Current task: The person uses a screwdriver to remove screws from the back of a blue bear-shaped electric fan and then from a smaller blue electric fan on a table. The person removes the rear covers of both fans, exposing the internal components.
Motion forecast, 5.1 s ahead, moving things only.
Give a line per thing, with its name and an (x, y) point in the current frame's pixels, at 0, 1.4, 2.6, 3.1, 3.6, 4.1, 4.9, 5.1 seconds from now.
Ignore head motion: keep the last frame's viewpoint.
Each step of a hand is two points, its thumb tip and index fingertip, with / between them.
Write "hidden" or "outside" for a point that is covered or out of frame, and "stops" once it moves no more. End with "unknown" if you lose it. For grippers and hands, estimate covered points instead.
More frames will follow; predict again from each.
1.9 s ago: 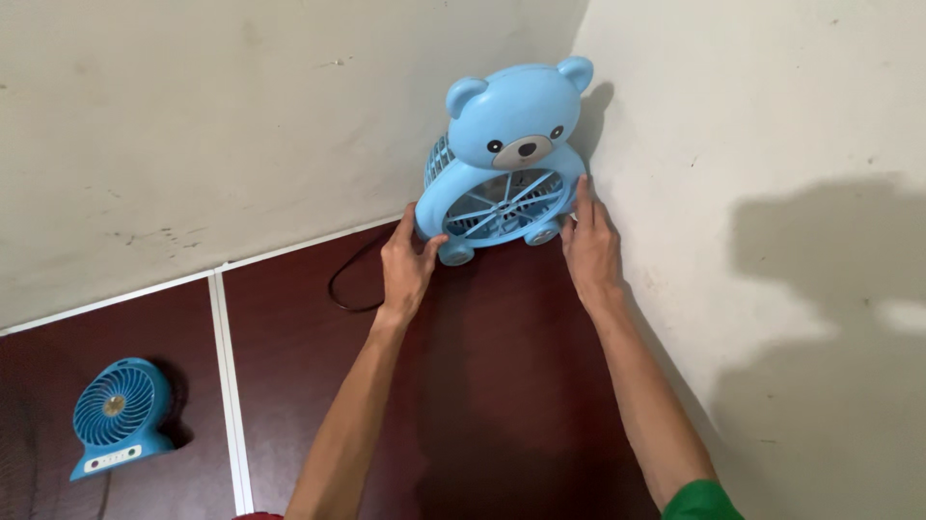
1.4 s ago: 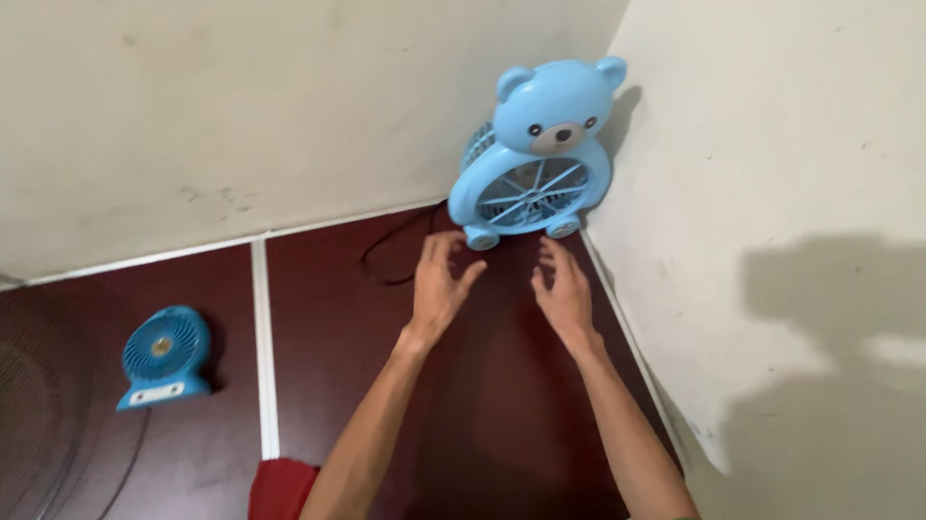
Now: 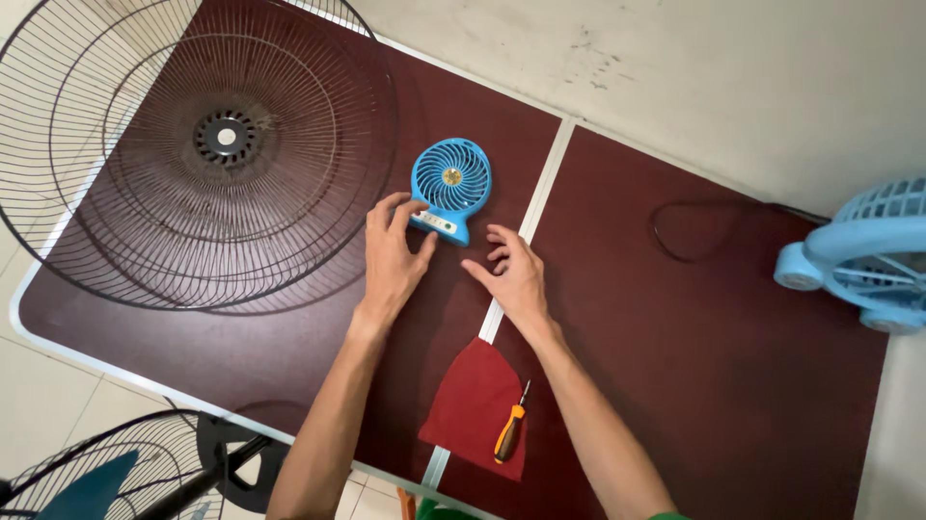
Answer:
small blue portable fan: (449, 189) (678, 359) (658, 363) (666, 374) (668, 376) (665, 373) (665, 373) (675, 378)
orange and black screwdriver: (511, 426) (511, 426) (511, 426) (511, 426) (511, 426) (531, 394) (705, 431) (742, 435)
left hand: (433, 236)/(422, 204) (651, 411)/(649, 364) (642, 400)/(628, 372) (645, 420)/(626, 383) (647, 420)/(630, 386) (563, 400)/(547, 385) (714, 425)/(711, 414) (699, 407)/(704, 395)
right hand: (465, 263)/(491, 226) (689, 418)/(701, 393) (697, 444)/(735, 410) (688, 439)/(707, 419) (684, 441)/(707, 420) (689, 443)/(717, 422) (744, 455)/(760, 439) (780, 452)/(805, 439)

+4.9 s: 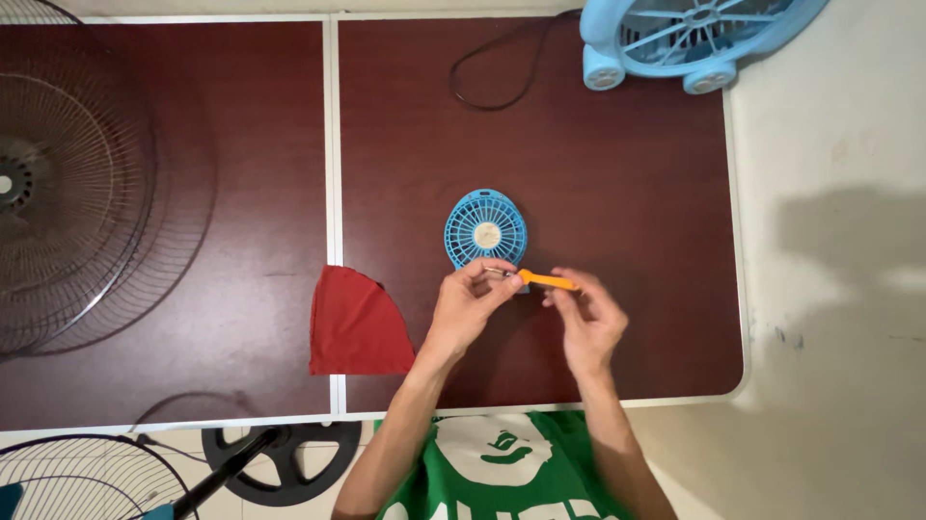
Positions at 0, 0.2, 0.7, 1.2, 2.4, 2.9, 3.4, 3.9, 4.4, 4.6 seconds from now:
orange and black screwdriver: (538, 279) (565, 268) (536, 264) (531, 264) hidden hidden (531, 260) (530, 264) (529, 261) (523, 261)
left hand: (513, 276)/(514, 265) (492, 266)/(494, 253) (506, 279)/(513, 267) (504, 278)/(512, 265) (515, 274)/(531, 254) (522, 276)/(524, 245) (516, 268)/(525, 245) (527, 273)/(527, 244) (521, 269)/(525, 243) (518, 266)/(523, 235)
right hand: (556, 288)/(564, 268) (575, 273)/(589, 252) (539, 272)/(546, 239) (534, 272)/(539, 239) (518, 276)/(510, 255) (521, 271)/(521, 248) (525, 265)/(531, 246) (520, 272)/(524, 252) (524, 264)/(526, 247) (529, 261)/(522, 243)

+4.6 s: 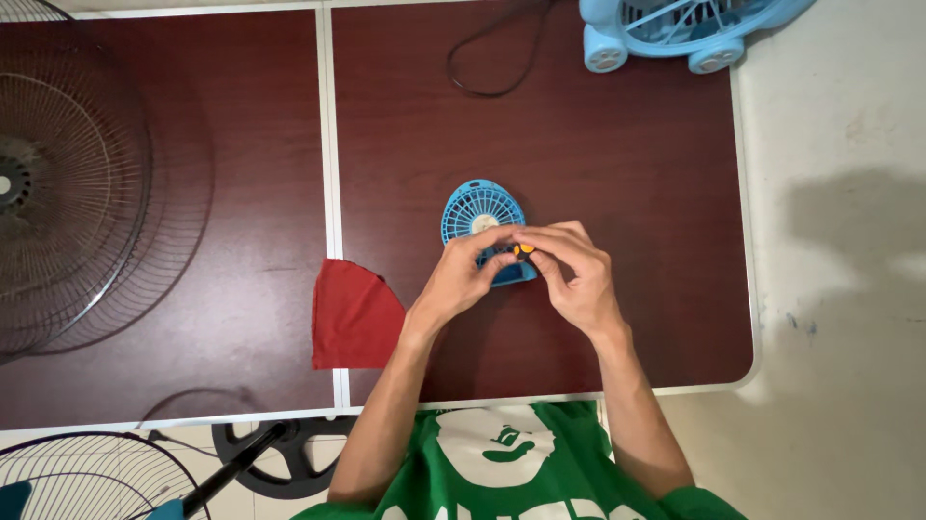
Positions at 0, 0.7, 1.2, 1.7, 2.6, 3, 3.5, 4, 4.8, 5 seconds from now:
small blue portable fan: (485, 233) (481, 234) (479, 237) (482, 236) (482, 237) (485, 236) (486, 239) (478, 257) (488, 290) (490, 291)
orange and black screwdriver: (522, 250) (528, 252) (522, 249) (522, 250) (522, 255) (524, 257) (523, 258) (522, 252) (510, 247) (503, 252)
left hand: (518, 257)/(522, 225) (521, 256)/(526, 230) (508, 265)/(514, 239) (502, 278)/(518, 242) (508, 273)/(517, 247) (505, 275)/(521, 244) (504, 280)/(526, 244) (517, 280)/(519, 243) (505, 274)/(497, 254) (505, 268)/(496, 252)
right hand: (528, 250)/(521, 233) (518, 252)/(521, 236) (530, 244)/(521, 231) (523, 257)/(521, 238) (526, 257)/(524, 240) (524, 259)/(526, 242) (525, 259)/(523, 244) (529, 250)/(528, 235) (522, 246)/(512, 228) (501, 265)/(502, 240)

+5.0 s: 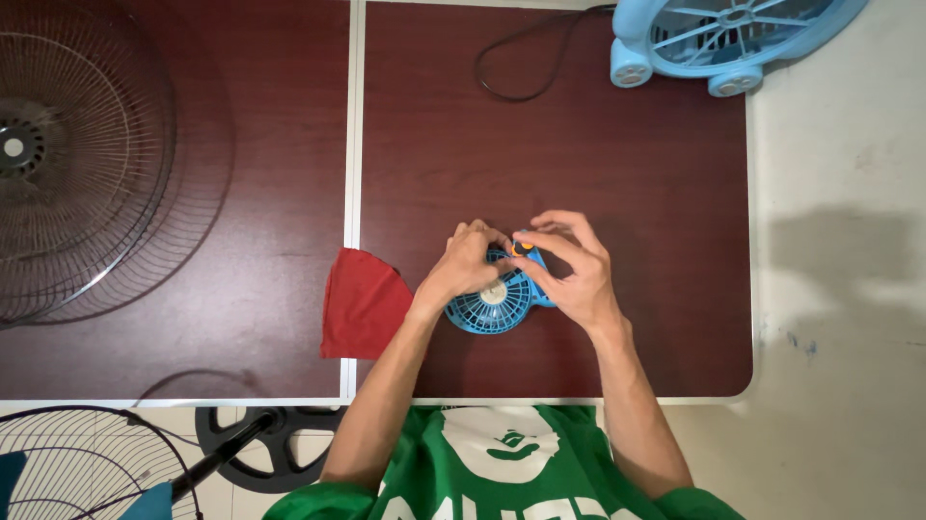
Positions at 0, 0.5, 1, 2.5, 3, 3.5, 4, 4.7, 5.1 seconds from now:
small blue portable fan: (498, 287) (497, 288) (496, 288) (494, 268) (503, 246) (505, 244) (506, 244) (503, 242) (500, 239)
orange and black screwdriver: (521, 247) (516, 245) (520, 243) (543, 252) (539, 265) (535, 266) (539, 267) (536, 267) (536, 260)
left hand: (515, 265)/(507, 250) (513, 265)/(503, 250) (513, 265)/(505, 250) (494, 302)/(524, 267) (475, 277)/(506, 258) (522, 304)/(513, 279) (536, 304)/(516, 277) stops
right hand: (518, 260)/(521, 235) (518, 248)/(516, 230) (531, 245)/(521, 225) (549, 254)/(545, 228) (541, 262)/(539, 245) (538, 269)/(538, 251) (551, 269)/(543, 253) (546, 266)/(540, 252) (552, 261)/(543, 248)

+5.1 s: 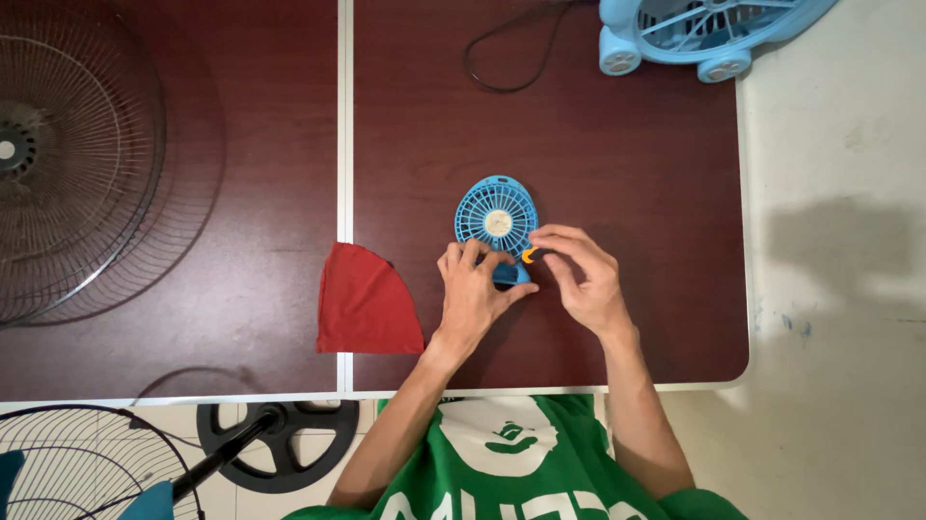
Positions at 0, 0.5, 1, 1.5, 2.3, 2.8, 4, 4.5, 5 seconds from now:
orange and black screwdriver: (531, 253) (591, 286) hidden hidden (556, 267) hidden (519, 285) (543, 284) (544, 250)
small metal screw: hidden hidden hidden hidden hidden (524, 257) (348, 275) (338, 269) (338, 265)
left hand: (534, 289)/(511, 264) (506, 267)/(505, 258) (503, 269)/(514, 260) (504, 267)/(515, 259) (519, 268)/(515, 259) (518, 260)/(517, 250) (351, 280)/(339, 265) (344, 273)/(338, 257) (441, 290)/(424, 259)
right hand: (548, 253)/(538, 240) (570, 236)/(564, 234) (529, 263)/(528, 259) (525, 260)/(523, 261) (528, 265)/(526, 262) (534, 264)/(529, 259) (492, 273)/(484, 265) (540, 253)/(539, 248) (558, 240)/(570, 208)

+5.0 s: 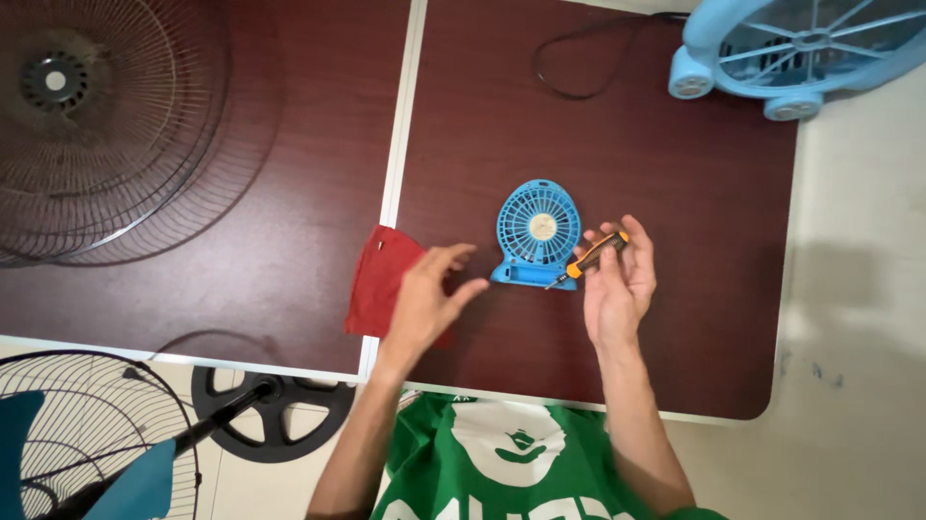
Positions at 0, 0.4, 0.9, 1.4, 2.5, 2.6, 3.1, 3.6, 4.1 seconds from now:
small blue portable fan: (537, 235) (546, 229) (557, 228) (558, 225) (558, 224) (557, 224) (558, 225) (555, 230) (550, 225)
orange and black screwdriver: (590, 257) (592, 252) (570, 240) (565, 238) (539, 248) (541, 249) (544, 255) (544, 255) hidden
left hand: (482, 282)/(468, 249) (525, 279)/(515, 252) (535, 280)/(527, 252) (535, 278)/(528, 249) (533, 276)/(527, 248) (533, 277)/(528, 249) (533, 274)/(528, 245) (530, 268)/(533, 237) (529, 252)/(542, 234)
right hand: (608, 249)/(625, 218) (600, 243)/(615, 220) (564, 239)/(577, 224) (560, 236)/(576, 221) (536, 249)/(538, 236) (546, 243)/(543, 232) (535, 262)/(538, 247) (555, 253)/(542, 241) (533, 255)/(537, 238)

